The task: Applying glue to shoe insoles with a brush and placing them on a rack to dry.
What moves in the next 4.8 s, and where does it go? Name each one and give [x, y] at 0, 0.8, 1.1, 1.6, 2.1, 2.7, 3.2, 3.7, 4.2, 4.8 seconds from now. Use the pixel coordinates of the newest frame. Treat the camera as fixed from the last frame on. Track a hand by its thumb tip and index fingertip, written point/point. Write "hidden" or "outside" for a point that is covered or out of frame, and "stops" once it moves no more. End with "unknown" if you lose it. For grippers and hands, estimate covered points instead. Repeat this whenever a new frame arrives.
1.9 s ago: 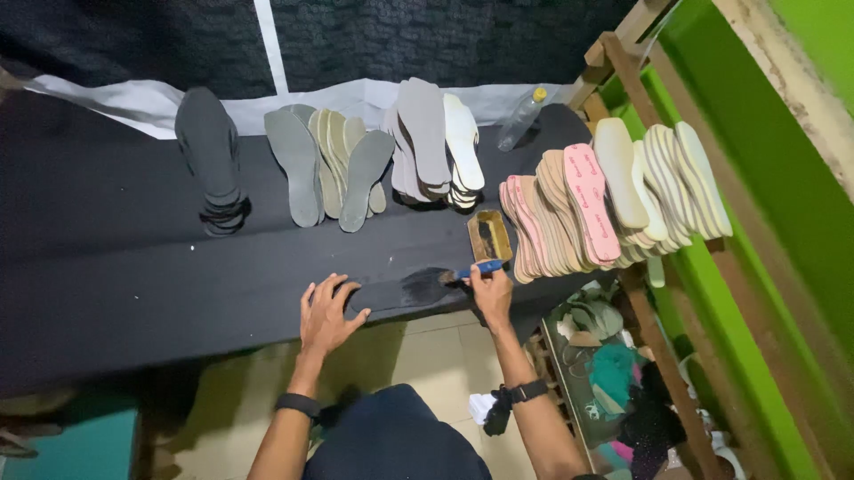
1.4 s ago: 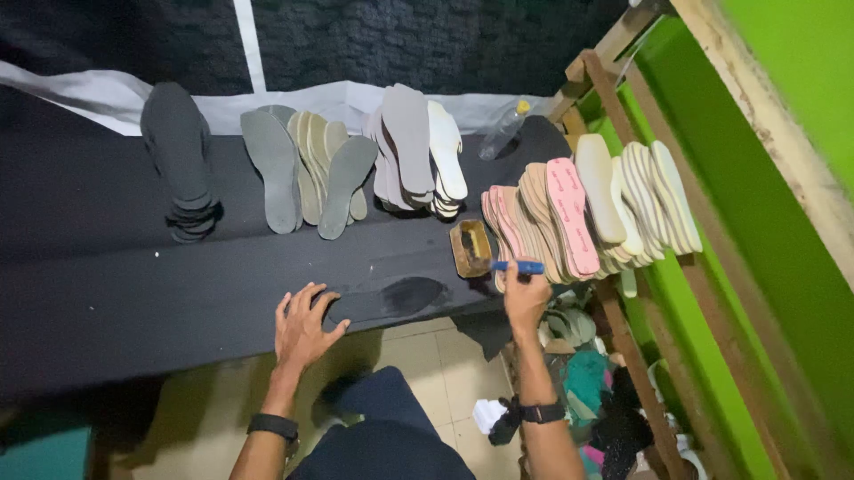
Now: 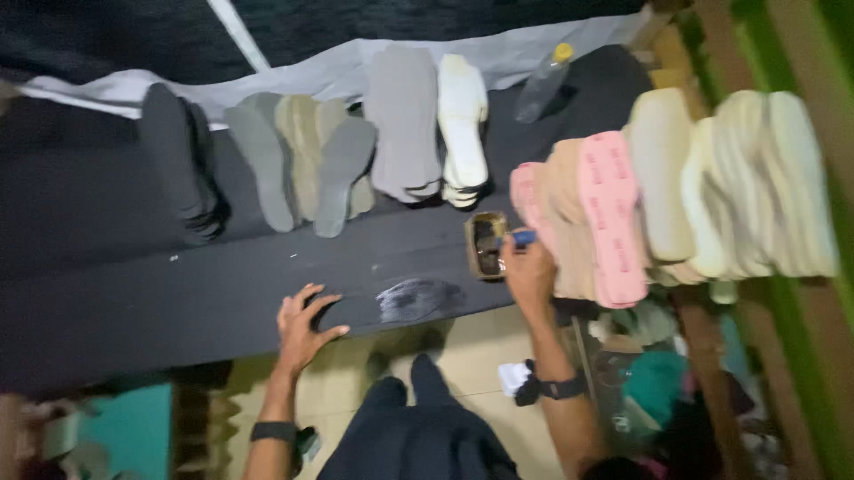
blue-handled glue brush: [515, 240] [346, 307] [381, 304] [389, 305] [348, 302] [346, 302] [336, 303] [369, 302] [370, 306] [396, 311]
left hand: [347, 333]/[337, 299] [306, 323]/[280, 285] [307, 327]/[282, 289] [312, 328]/[287, 290] stops
right hand: [512, 239]/[519, 239] [340, 304]/[349, 302] [378, 299]/[386, 299] [386, 301]/[394, 300] [342, 300]/[350, 298] [342, 299]/[350, 295] [337, 298]/[347, 294] [370, 298]/[376, 296] [365, 301]/[373, 300] [386, 308]/[395, 305]

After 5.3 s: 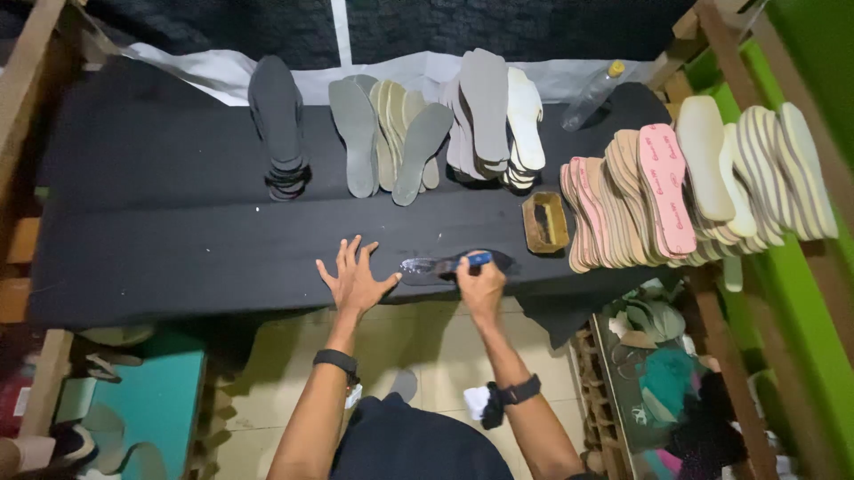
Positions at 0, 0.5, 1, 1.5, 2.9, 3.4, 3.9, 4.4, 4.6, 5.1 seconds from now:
blue-handled glue brush: [468, 261] [443, 263] [461, 266] [487, 270] [454, 271] [534, 276] [501, 267] [494, 253] [463, 252] [430, 245]
left hand: [399, 280]/[375, 247] [398, 281]/[374, 247] [402, 281]/[376, 246] [401, 281]/[376, 247] [404, 280]/[377, 246] [404, 278]/[378, 245] [403, 278]/[375, 246] [403, 278]/[375, 246] [395, 280]/[377, 256] [423, 324]/[424, 289]
right hand: [463, 259]/[468, 260] [445, 259]/[451, 257] [461, 261]/[466, 261] [485, 266]/[490, 266] [451, 268]/[456, 268] [526, 272]/[532, 272] [499, 262]/[502, 263] [497, 249]/[497, 248] [462, 248]/[463, 241] [430, 246]/[426, 239]

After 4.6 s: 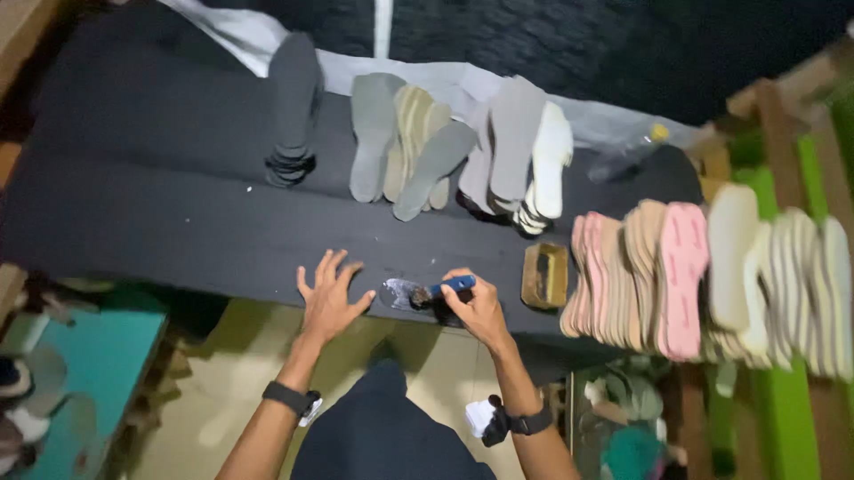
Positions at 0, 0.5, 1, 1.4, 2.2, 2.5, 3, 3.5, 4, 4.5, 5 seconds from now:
blue-handled glue brush: [446, 287] [414, 272] [401, 284] [401, 262] [399, 274] [405, 259] [407, 263] [413, 277] [413, 282] [419, 286] [451, 306]
left hand: [372, 296]/[359, 267] [390, 348]/[399, 312] [399, 350]/[404, 315] [408, 351]/[410, 318] [408, 352]/[410, 323] [407, 352]/[410, 325] [405, 354]/[408, 331] [400, 356]/[402, 334] [395, 359]/[401, 329] [392, 359]/[399, 328] [375, 349]/[383, 329]
right hand: [445, 283]/[449, 275] [413, 273]/[411, 264] [400, 293]/[396, 282] [397, 272]/[400, 263] [399, 280]/[400, 274] [401, 269]/[404, 263] [402, 269]/[404, 261] [409, 281]/[410, 275] [410, 285]/[414, 280] [405, 294]/[414, 290] [443, 301]/[453, 303]

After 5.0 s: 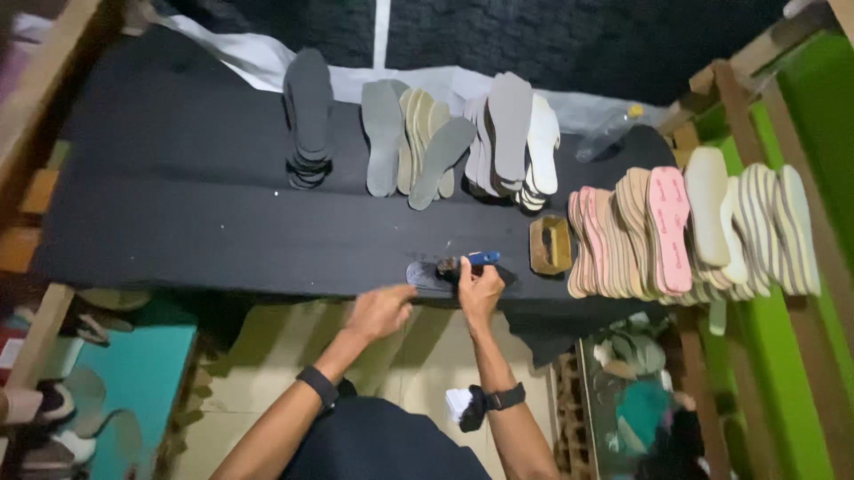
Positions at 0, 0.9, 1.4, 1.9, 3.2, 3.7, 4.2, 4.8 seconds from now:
blue-handled glue brush: [471, 261] [466, 297] [468, 281] [487, 280] [555, 247] stops
black insole: [454, 277] [454, 277] [454, 277] [454, 277] [486, 268] [476, 288] [539, 377] outside
left hand: [407, 307]/[412, 289] [376, 289]/[396, 271] [390, 289]/[406, 272] [411, 289]/[419, 273] [460, 290]/[463, 252] [454, 310]/[442, 279] [507, 389]/[515, 361] outside/[698, 479]
right hand: [465, 256]/[473, 258] [451, 279]/[458, 280] [460, 264]/[467, 267] [497, 267]/[501, 268] [576, 238]/[599, 231] [534, 303]/[530, 310] [553, 390]/[549, 390] outside

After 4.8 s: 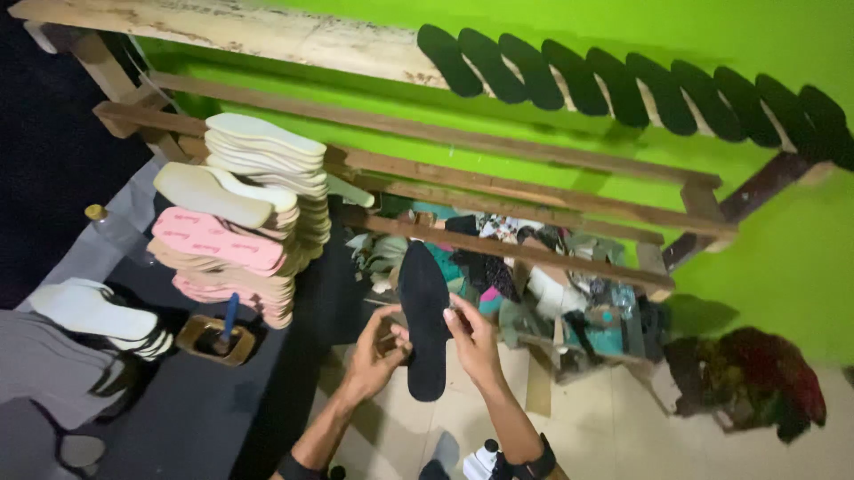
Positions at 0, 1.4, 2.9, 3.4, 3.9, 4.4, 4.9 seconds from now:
black insole: [424, 320] [394, 28] [419, 29] [419, 29] hidden hidden hidden
left hand: [410, 350]/[403, 311] [385, 50]/[372, 22] [383, 83]/[368, 65] [387, 265]/[376, 255] [292, 449]/[282, 446] outside outside
right hand: [446, 315]/[448, 298] [401, 95]/[419, 60] [443, 153]/[444, 141] [464, 214]/[461, 211] [364, 325]/[358, 322] outside outside

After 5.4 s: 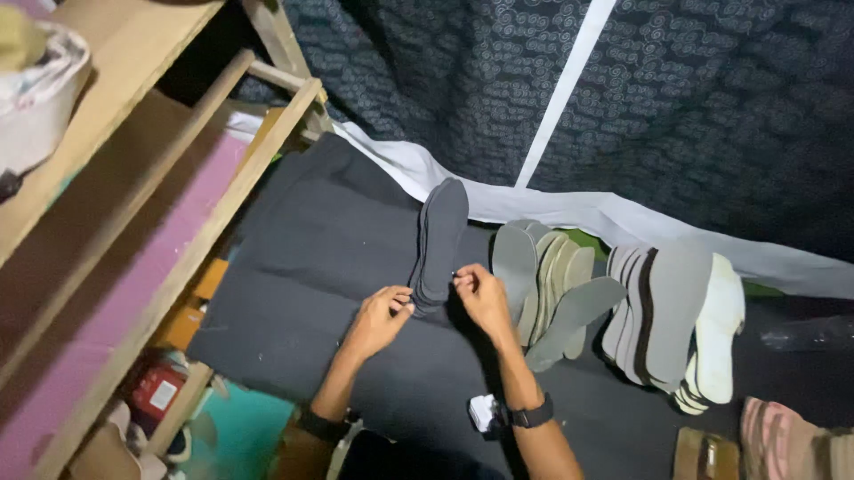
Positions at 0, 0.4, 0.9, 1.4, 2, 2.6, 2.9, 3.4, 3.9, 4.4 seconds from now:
black insole: [442, 240] [443, 232] [444, 246] [464, 360] outside outside outside stops
left hand: [410, 305]/[408, 292] [435, 285]/[425, 263] [424, 288]/[419, 276] [408, 382]/[414, 369] outside outside outside/[622, 476] outside/[619, 469] outside/[610, 469] outside/[611, 469]
right hand: [462, 279]/[462, 274] [456, 274]/[459, 261] [446, 300]/[451, 286] [519, 356]/[536, 328] outside outside outside outside outside outside

